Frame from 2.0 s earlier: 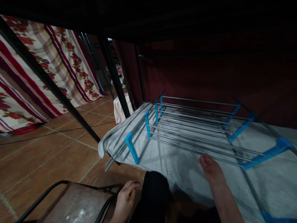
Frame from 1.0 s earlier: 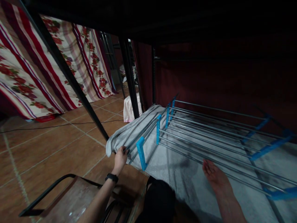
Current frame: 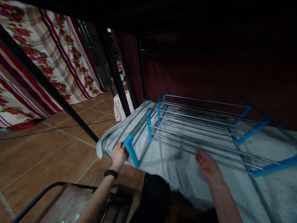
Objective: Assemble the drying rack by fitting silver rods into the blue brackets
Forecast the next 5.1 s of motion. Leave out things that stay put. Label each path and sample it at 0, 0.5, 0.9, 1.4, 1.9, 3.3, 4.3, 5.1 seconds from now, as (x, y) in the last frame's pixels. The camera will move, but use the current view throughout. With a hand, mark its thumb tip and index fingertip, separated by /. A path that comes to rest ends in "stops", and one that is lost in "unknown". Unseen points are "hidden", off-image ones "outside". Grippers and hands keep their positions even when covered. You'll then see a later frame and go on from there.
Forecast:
silver metal rod: (138, 127) (133, 126) (127, 125) (141, 131) (195, 160) (207, 168) (209, 141) (201, 132)
right hand: (200, 155)/(201, 152) (200, 155)/(202, 152) (201, 157)/(202, 154) (199, 157)/(199, 153) (211, 160)/(210, 154) (222, 170)/(217, 167) (230, 145)/(225, 145) (220, 137)/(218, 136)

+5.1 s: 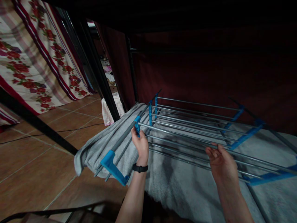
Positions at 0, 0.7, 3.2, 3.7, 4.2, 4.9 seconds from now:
drying rack with blue brackets: (188, 138) (188, 139) (198, 136) (198, 136) (196, 135) (194, 133)
left hand: (141, 131)/(136, 124) (141, 130)/(137, 124) (197, 144)/(202, 140) outside outside/(287, 161) (296, 162)/(283, 162)
right hand: (218, 146)/(215, 145) (217, 148)/(215, 147) (224, 143)/(212, 142) (218, 141)/(206, 140) unknown

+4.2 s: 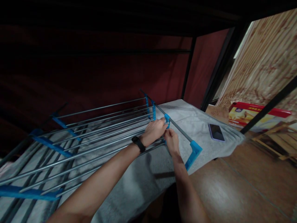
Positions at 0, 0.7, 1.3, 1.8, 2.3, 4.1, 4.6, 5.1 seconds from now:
silver metal rod: (116, 142) (115, 140) (115, 141) (115, 142) (108, 145) (115, 143) stops
drying rack with blue brackets: (118, 138) (119, 136) (119, 137) (119, 138) (112, 145) (112, 146) (107, 148) (101, 151)
left hand: (166, 125)/(164, 124) (165, 123)/(164, 125) (165, 123)/(163, 126) (165, 124)/(163, 126) (162, 126)/(163, 125) outside/(72, 216) outside (31, 188)/(41, 182)

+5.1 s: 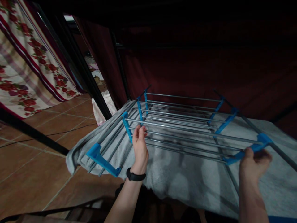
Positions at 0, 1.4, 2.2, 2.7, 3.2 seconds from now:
drying rack with blue brackets: (179, 130) (175, 127) (174, 126) stops
left hand: (142, 128)/(142, 127) (128, 123)/(128, 121) (127, 123)/(130, 124) (127, 122)/(130, 122) (126, 119)/(130, 122)
right hand: (247, 151)/(259, 149) (192, 134)/(192, 130) (171, 128)/(175, 130) (172, 128)/(177, 130) (151, 128)/(149, 122)

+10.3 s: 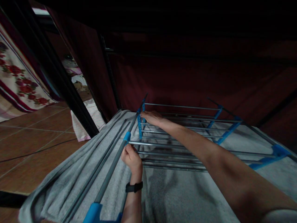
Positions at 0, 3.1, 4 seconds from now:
right hand: (141, 118)/(140, 118) (142, 113)/(142, 116) (124, 212)/(117, 196)

